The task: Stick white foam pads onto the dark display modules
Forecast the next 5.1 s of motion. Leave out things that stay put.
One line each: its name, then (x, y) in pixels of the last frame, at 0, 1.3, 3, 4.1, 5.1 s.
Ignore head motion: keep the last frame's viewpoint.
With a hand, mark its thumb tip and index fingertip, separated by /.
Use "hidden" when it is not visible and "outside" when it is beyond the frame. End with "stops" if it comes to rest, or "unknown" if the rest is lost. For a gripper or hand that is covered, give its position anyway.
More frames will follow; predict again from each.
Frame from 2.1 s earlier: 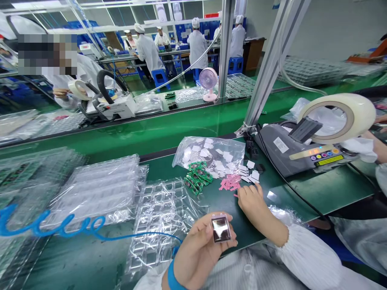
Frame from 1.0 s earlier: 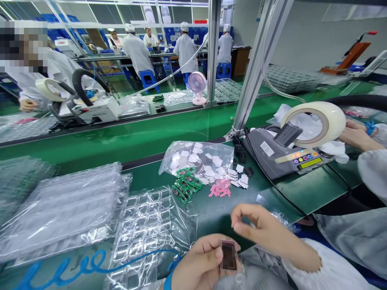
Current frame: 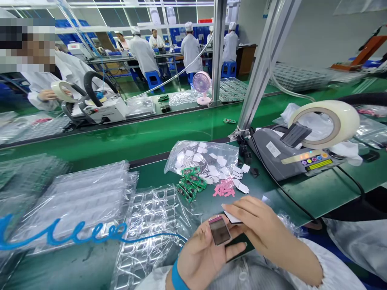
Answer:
dark display module in clear frame: (220, 231) (214, 221) hidden (262, 239) (233, 228)
pink connector strip: (216, 219) (210, 210) hidden hidden (232, 216)
white foam pad: (232, 216) (226, 210) (232, 274) (258, 241) (233, 237)
left hand: (211, 226)/(227, 219) (208, 219)/(221, 211) (229, 251)/(238, 259) (260, 254)/(264, 238) (225, 216)/(233, 223)
right hand: (243, 221)/(223, 213) (259, 215)/(259, 220) unknown

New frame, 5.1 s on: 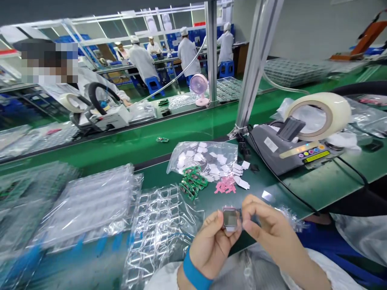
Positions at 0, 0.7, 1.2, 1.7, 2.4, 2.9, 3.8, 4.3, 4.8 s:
dark display module in clear frame: (230, 219) (210, 219) (157, 227) (171, 226) (191, 237) hidden hidden hidden hidden
pink connector strip: (229, 209) hidden hidden (177, 223) (201, 239) hidden hidden hidden hidden
white foam pad: (230, 228) hidden hidden (169, 227) (190, 236) hidden hidden hidden hidden
green circuit board: hidden hidden (187, 187) (217, 218) (224, 219) (208, 242) (212, 223) (169, 137) (159, 142)
left hand: (223, 209)/(231, 216) (205, 219)/(201, 231) (152, 224)/(154, 226) (178, 229)/(172, 215) (198, 246)/(193, 219) (224, 256)/(218, 226) (230, 203)/(226, 206) (173, 130)/(171, 131) (166, 125)/(164, 123)
right hand: (241, 225)/(246, 234) (202, 228)/(208, 217) (189, 194)/(190, 196) (229, 227)/(221, 231) (232, 221)/(227, 217) (228, 249)/(213, 247) (233, 209)/(216, 194) unknown

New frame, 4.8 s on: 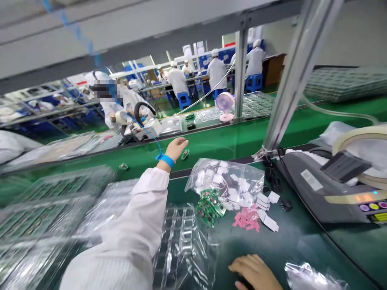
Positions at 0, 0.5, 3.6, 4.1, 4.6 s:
left hand: (190, 143)/(189, 141) (188, 276)/(192, 267) unknown
right hand: (233, 282)/(230, 275) (205, 270)/(197, 273) unknown

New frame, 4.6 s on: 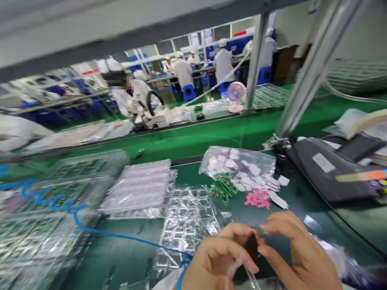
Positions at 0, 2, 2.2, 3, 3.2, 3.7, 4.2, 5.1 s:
dark display module: (251, 245) hidden hidden (276, 259) (276, 259) (278, 245) (278, 238) (277, 233)
clear plastic frame: (243, 274) hidden hidden (247, 266) (248, 262) (277, 275) (283, 275) (276, 262)

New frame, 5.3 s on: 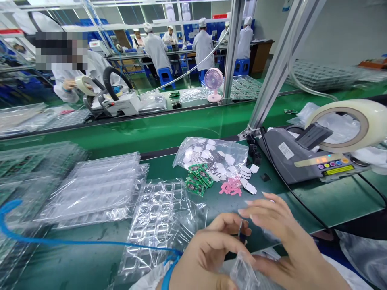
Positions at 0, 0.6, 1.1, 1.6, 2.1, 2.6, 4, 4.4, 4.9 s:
dark display module: (241, 231) (242, 223) (237, 242) (226, 232) (221, 228) (222, 226) (217, 216) (226, 239) (228, 246)
clear plastic frame: (243, 270) (230, 249) (237, 252) (229, 240) (221, 230) (222, 228) (217, 218) (226, 240) (229, 249)
white foam pad: hidden hidden (255, 167) (255, 167) (255, 167) (261, 173) (236, 206) (247, 227) (241, 240)
left hand: outside/(260, 267) (225, 256)/(240, 240) (226, 245)/(240, 227) (224, 236)/(236, 216) (211, 221)/(227, 215) (212, 223)/(227, 215) (209, 213)/(223, 209) (216, 234)/(231, 226) (222, 243)/(240, 236)
right hand: (250, 249)/(248, 224) (249, 223)/(241, 215) (258, 241)/(241, 231) (230, 268)/(223, 221) (264, 177)/(259, 170) (253, 174)/(255, 174) (265, 229)/(264, 236) (239, 197)/(236, 196) (243, 192)/(241, 198)

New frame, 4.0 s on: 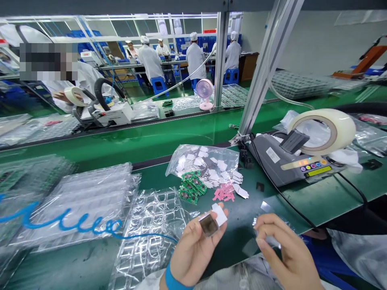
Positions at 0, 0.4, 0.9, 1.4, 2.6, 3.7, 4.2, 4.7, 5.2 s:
dark display module: (209, 225) (217, 247) (219, 254) (227, 257) (221, 258) (227, 245) (228, 252) (219, 250) (219, 249)
clear plastic frame: (209, 226) (218, 249) (220, 257) (228, 262) (222, 260) (227, 248) hidden hidden hidden
white foam pad: (220, 213) (229, 233) (220, 245) hidden (238, 264) (231, 271) (222, 252) (204, 268) (203, 269)
pink connector strip: hidden hidden (232, 196) hidden (220, 243) (224, 232) hidden hidden hidden
left hand: (200, 222)/(214, 217) (208, 243)/(222, 234) (212, 251)/(231, 243) (223, 248)/(237, 246) (214, 247)/(238, 244) (219, 236)/(236, 237) (221, 231)/(244, 256) (217, 239)/(232, 247) (217, 239)/(230, 246)
right hand: (256, 234)/(255, 241) (233, 203)/(229, 203) (235, 198)/(234, 204) (228, 232)/(225, 244) (250, 246)/(232, 238) (249, 265)/(238, 240) (240, 262)/(230, 255) (229, 287)/(223, 266) (223, 261)/(230, 268)

